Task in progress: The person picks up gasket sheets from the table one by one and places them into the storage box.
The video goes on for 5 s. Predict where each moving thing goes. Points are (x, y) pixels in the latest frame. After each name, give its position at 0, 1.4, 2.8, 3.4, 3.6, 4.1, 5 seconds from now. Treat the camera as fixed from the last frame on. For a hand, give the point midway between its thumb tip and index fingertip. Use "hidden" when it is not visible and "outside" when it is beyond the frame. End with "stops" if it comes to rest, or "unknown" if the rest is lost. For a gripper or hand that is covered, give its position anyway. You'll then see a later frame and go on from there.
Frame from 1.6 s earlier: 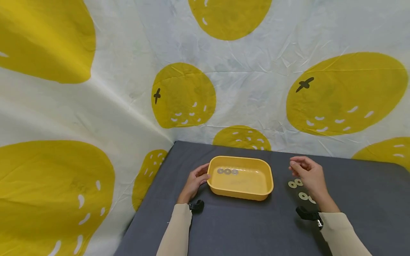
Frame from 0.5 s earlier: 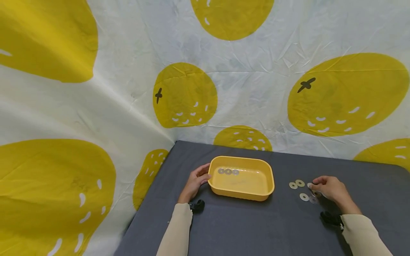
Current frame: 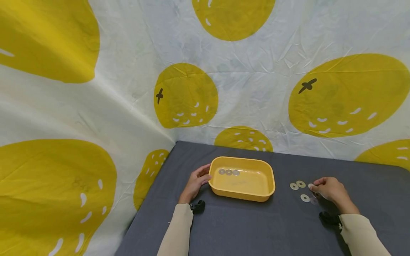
round silver metal gasket: (312, 186) (312, 184) (292, 166) (279, 161) (276, 160) (265, 155) (249, 155)
right hand: (318, 189) (318, 183) (298, 167) (286, 161) (282, 159) (272, 155) (256, 155)

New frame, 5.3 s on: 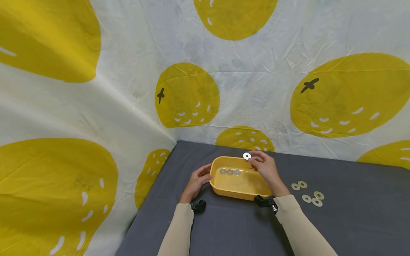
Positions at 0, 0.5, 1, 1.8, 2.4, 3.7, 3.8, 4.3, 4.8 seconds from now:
round silver metal gasket: (247, 156) (244, 160) (244, 162) (242, 167) (244, 171) stops
right hand: (253, 156) (250, 160) (250, 161) (248, 167) (250, 171) (258, 157) (265, 155) (309, 166) (328, 182)

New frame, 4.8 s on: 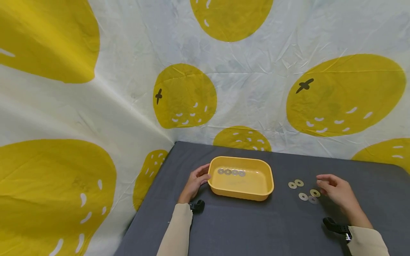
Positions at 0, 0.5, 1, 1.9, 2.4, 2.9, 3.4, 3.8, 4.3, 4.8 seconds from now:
round silver metal gasket: (315, 193) (314, 193) (315, 193) (316, 192) (316, 193) (318, 193) (318, 190) (320, 187) (315, 179) (306, 174)
right hand: (323, 180) (322, 191) (321, 193) (322, 193) (322, 193) (323, 192) (324, 190) (324, 188) (320, 181) (311, 176)

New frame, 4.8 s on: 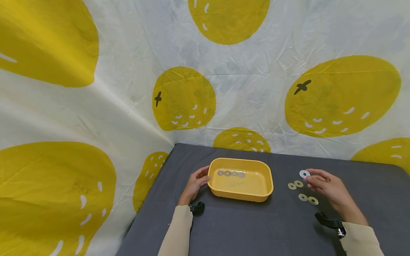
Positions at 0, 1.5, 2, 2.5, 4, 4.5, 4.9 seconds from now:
round silver metal gasket: (304, 174) (274, 166) (267, 165) (259, 163) (225, 166) (221, 169) (221, 173)
right hand: (310, 176) (281, 166) (274, 164) (265, 163) (231, 166) (226, 169) (226, 172)

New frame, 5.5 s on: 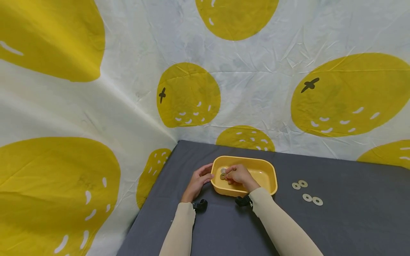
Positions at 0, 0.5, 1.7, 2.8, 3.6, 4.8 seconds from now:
round silver metal gasket: (317, 201) (317, 201) (317, 201) (317, 200) (320, 198) (313, 180)
right hand: (230, 175) (237, 163) (321, 190) (323, 202) (321, 201) (318, 181)

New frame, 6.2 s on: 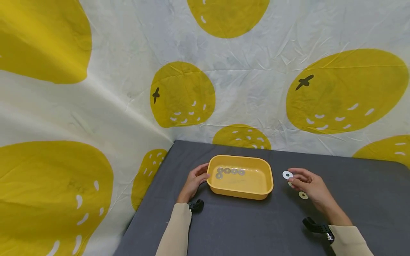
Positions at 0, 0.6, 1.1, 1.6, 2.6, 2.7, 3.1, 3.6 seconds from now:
round silver metal gasket: (288, 175) (275, 172) (265, 168) (251, 165) (231, 165) (230, 165) (227, 166) (227, 167)
right hand: (293, 175) (281, 171) (271, 167) (258, 165) (237, 165) (236, 165) (232, 165) (232, 167)

